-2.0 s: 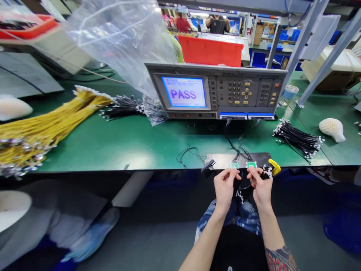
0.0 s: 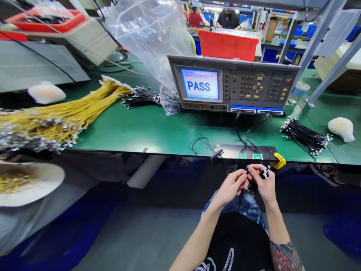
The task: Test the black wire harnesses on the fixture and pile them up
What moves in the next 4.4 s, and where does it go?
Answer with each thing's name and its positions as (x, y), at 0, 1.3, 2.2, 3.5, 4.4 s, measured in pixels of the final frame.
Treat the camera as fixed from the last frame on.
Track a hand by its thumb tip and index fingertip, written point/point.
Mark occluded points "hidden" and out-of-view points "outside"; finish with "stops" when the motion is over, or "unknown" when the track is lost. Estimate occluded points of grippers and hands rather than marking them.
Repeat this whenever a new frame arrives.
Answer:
left hand: (251, 173)/(250, 180) (249, 170)/(246, 176) (238, 172)/(238, 174) (243, 159)/(244, 165) (241, 165)/(243, 173)
right hand: (250, 168)/(248, 168) (259, 165)/(257, 167) (257, 163)/(255, 166) (256, 159)/(254, 161) (263, 166)/(260, 178)

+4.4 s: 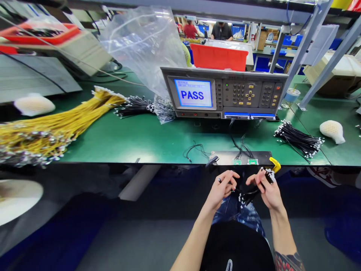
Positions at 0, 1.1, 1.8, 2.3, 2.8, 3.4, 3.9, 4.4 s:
small bunch of black wire harnesses: (254, 190) (250, 201) (258, 191) (271, 184) (257, 185) (249, 182) (252, 181) (253, 181)
left hand: (237, 172)/(240, 179) (252, 204)/(249, 217) (241, 189)/(247, 196) (242, 190)/(244, 200) (229, 183)/(233, 182) (238, 171)/(240, 175) (241, 167)/(241, 173) (239, 167)/(240, 172)
right hand: (258, 171)/(256, 184) (236, 202)/(230, 202) (258, 173)/(259, 177) (263, 174)/(260, 173) (253, 173)/(250, 171) (248, 164)/(244, 171) (251, 165)/(247, 171) (251, 163)/(248, 169)

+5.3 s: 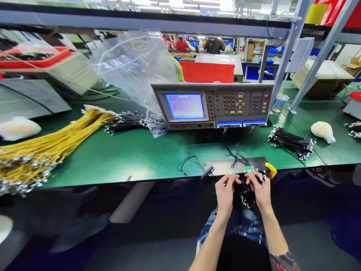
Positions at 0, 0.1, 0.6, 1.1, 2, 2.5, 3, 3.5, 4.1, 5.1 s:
small bunch of black wire harnesses: (252, 189) (252, 190) (254, 197) (253, 192) (253, 188) (252, 188) (252, 189) (252, 188) (250, 201) (278, 200)
left hand: (237, 171)/(240, 176) (238, 172)/(239, 178) (239, 184)/(242, 195) (243, 190)/(243, 197) (229, 188)/(231, 187) (236, 178)/(238, 185) (237, 174)/(240, 179) (237, 172)/(239, 176) (237, 196)/(237, 182) (256, 197)/(261, 196)
right hand: (248, 171)/(245, 177) (249, 171)/(245, 176) (246, 187)/(247, 189) (249, 177)/(249, 180) (250, 171)/(249, 177) (249, 170)/(248, 176) (249, 170)/(248, 175) (249, 170)/(247, 175) (250, 176)/(257, 189) (288, 181)/(285, 203)

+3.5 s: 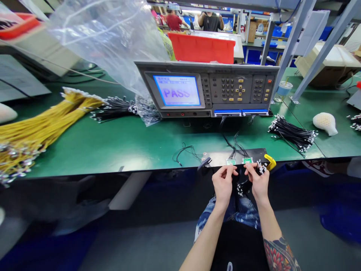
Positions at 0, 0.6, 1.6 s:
small bunch of black wire harnesses: (249, 180) (247, 193) (276, 192)
left hand: (234, 164)/(237, 168) (234, 188)/(234, 174) (253, 189)/(258, 188)
right hand: (247, 163)/(245, 167) (248, 168)/(254, 181) (287, 174)/(282, 196)

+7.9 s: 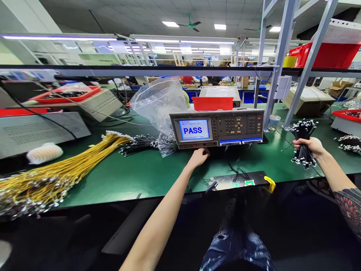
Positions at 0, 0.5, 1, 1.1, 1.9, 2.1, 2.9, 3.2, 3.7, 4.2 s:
large bundle of black wire harnesses: (304, 143) (304, 143) (305, 143) (305, 143) (290, 151) (294, 153) (304, 183) (302, 190) (262, 226) (248, 262)
left hand: (207, 155)/(210, 155) (206, 156)/(208, 154) (208, 161)/(210, 160) (208, 161)/(210, 160) (255, 181)/(258, 182) (258, 177)/(263, 176) (254, 168)/(258, 164) (267, 175)/(268, 171) (251, 220)/(248, 215) (256, 246)/(256, 250)
right hand: (292, 143)/(298, 143) (295, 142)/(297, 138) (294, 146)/(301, 137) (294, 146)/(300, 138) (281, 148)/(284, 145) (287, 149)/(288, 146) (291, 180)/(293, 174) (288, 183)/(289, 178) (252, 218)/(255, 219) outside/(238, 267)

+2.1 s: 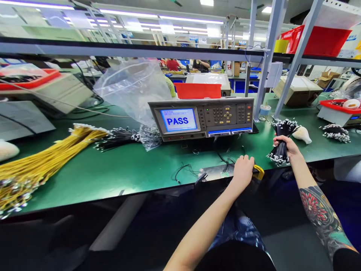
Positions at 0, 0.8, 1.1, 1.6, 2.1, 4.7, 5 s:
large bundle of black wire harnesses: (282, 142) (290, 169) (288, 176) (250, 211) (236, 244) outside (241, 263)
left hand: (248, 166)/(252, 165) (243, 158)/(248, 154) (256, 164)/(257, 161) (239, 208)/(237, 203) (244, 229)/(245, 232) (259, 224)/(258, 235) (266, 251)/(261, 246)
right hand: (276, 138)/(276, 135) (278, 167)/(280, 162) (276, 170)/(276, 166) (241, 205)/(243, 206) (229, 264)/(228, 249) (232, 263)/(202, 242) (228, 238)/(197, 229)

